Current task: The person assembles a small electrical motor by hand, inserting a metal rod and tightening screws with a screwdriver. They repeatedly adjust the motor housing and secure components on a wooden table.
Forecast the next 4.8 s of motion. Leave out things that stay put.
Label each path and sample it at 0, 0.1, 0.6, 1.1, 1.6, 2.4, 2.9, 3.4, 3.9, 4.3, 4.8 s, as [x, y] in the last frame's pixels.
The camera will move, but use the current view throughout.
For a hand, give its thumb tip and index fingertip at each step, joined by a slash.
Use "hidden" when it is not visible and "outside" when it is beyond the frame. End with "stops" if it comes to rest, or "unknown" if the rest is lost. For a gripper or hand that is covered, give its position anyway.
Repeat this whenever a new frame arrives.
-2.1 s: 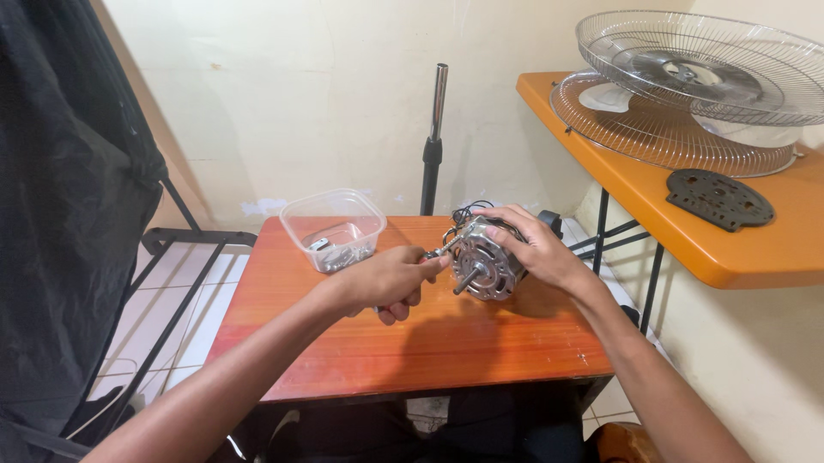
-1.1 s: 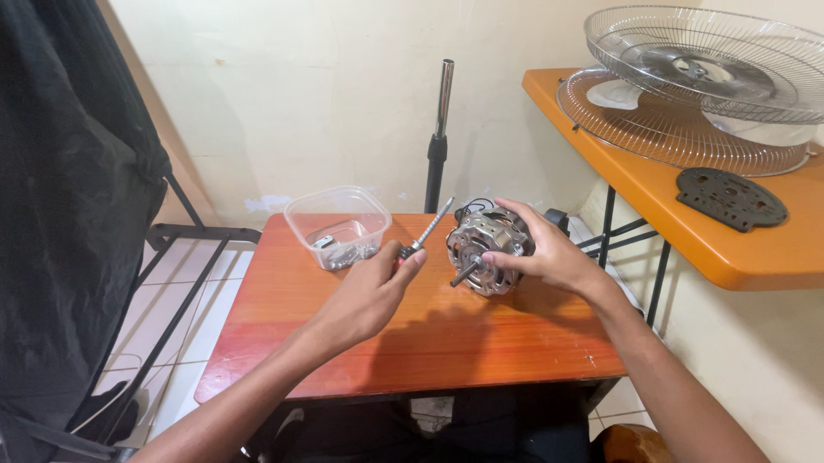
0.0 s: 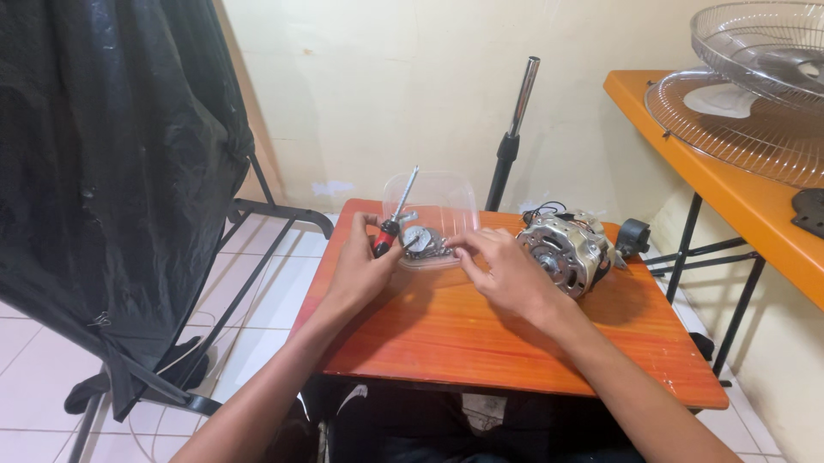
red and black screwdriver: [391, 225] [404, 233] [409, 237] [408, 235] [405, 230] [402, 231] [402, 230] [401, 230] [401, 231] [400, 231] [376, 219]
clear plastic parts container: [431, 221] [441, 227] [443, 228] [442, 221] [439, 216] [436, 218] [435, 216] [433, 216] [433, 218] [431, 217] [414, 221]
left hand: [402, 246]/[385, 226] [407, 252]/[390, 232] [411, 256]/[395, 233] [410, 256]/[394, 235] [407, 253]/[390, 228] [404, 251]/[385, 225] [405, 251]/[386, 225] [406, 251]/[388, 224] [405, 251]/[387, 225] [404, 253]/[386, 224] [387, 235]/[367, 210]
right hand: [460, 251]/[451, 244] [462, 256]/[454, 248] [464, 254]/[438, 240] [441, 253]/[434, 248] [440, 249]/[431, 247] [458, 254]/[458, 252] [466, 230]/[469, 227] [458, 234]/[458, 233] [456, 239]/[457, 240] [449, 244]/[452, 242] [471, 226]/[479, 215]

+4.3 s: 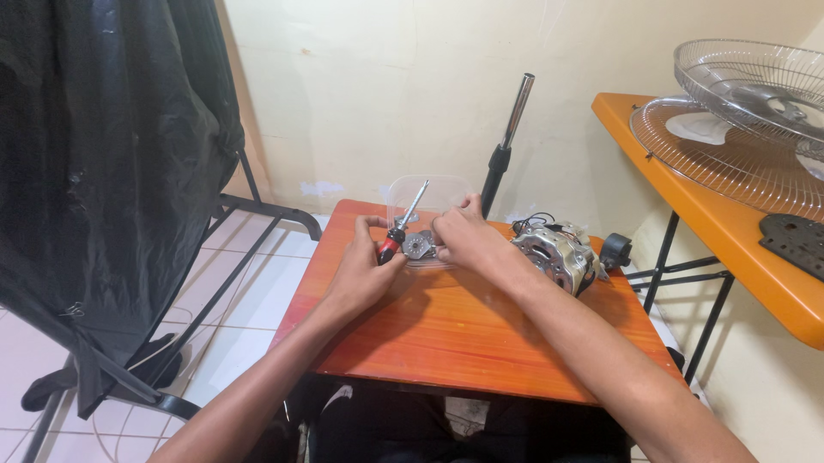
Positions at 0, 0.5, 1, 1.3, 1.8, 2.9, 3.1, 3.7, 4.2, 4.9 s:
red and black screwdriver: [398, 233] [375, 220] [484, 217] [513, 224] [540, 277] [524, 245] [540, 232] [507, 233] [494, 264] [498, 268]
metal electric fan motor: [556, 256] [556, 256] [556, 256] [556, 256] [556, 256] [589, 256] [598, 259] [589, 258] [566, 257] [593, 258]
clear plastic parts container: [429, 220] [412, 223] stops
small metal screw: hidden [463, 225] [511, 229] [546, 240] [559, 280] [561, 280] [581, 271] [547, 241] [528, 243] [565, 281]
left hand: [401, 254]/[384, 225] [385, 236]/[365, 210] [514, 245]/[513, 226] [539, 255]/[536, 245] [534, 295]/[531, 269] [540, 257]/[541, 258] [560, 247]/[560, 248] [528, 242]/[526, 252] [509, 275]/[513, 273] [515, 279]/[508, 273]
right hand: [443, 248]/[447, 246] [470, 230]/[477, 220] [517, 241]/[519, 235] [555, 250]/[550, 251] [568, 289]/[558, 281] [569, 286]/[565, 278] [585, 276]/[579, 275] [555, 246]/[555, 245] [539, 246]/[533, 240] [572, 294]/[568, 282]

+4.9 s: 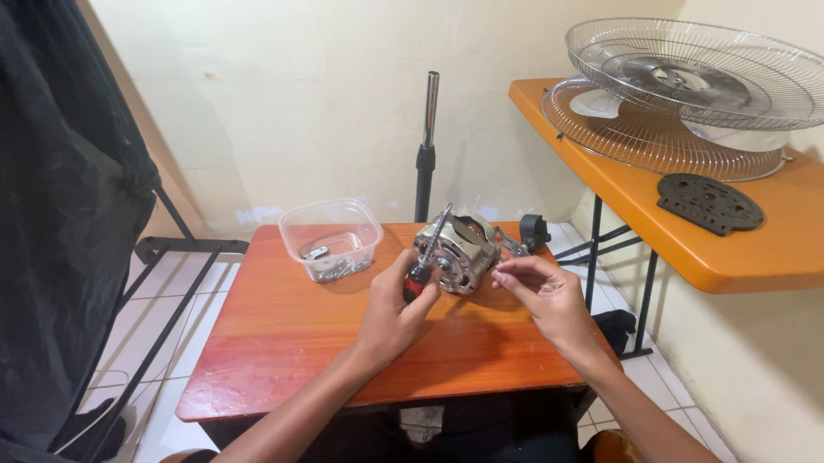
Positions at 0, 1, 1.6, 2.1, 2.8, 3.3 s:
small metal screw: [494, 269] [497, 265] [488, 263] [490, 255] [486, 254] [483, 260]
right hand: [502, 280]/[498, 269] [508, 281]/[503, 261] [493, 276]/[493, 266] [485, 262]/[499, 252] [485, 264]/[492, 245] [482, 272]/[494, 248]

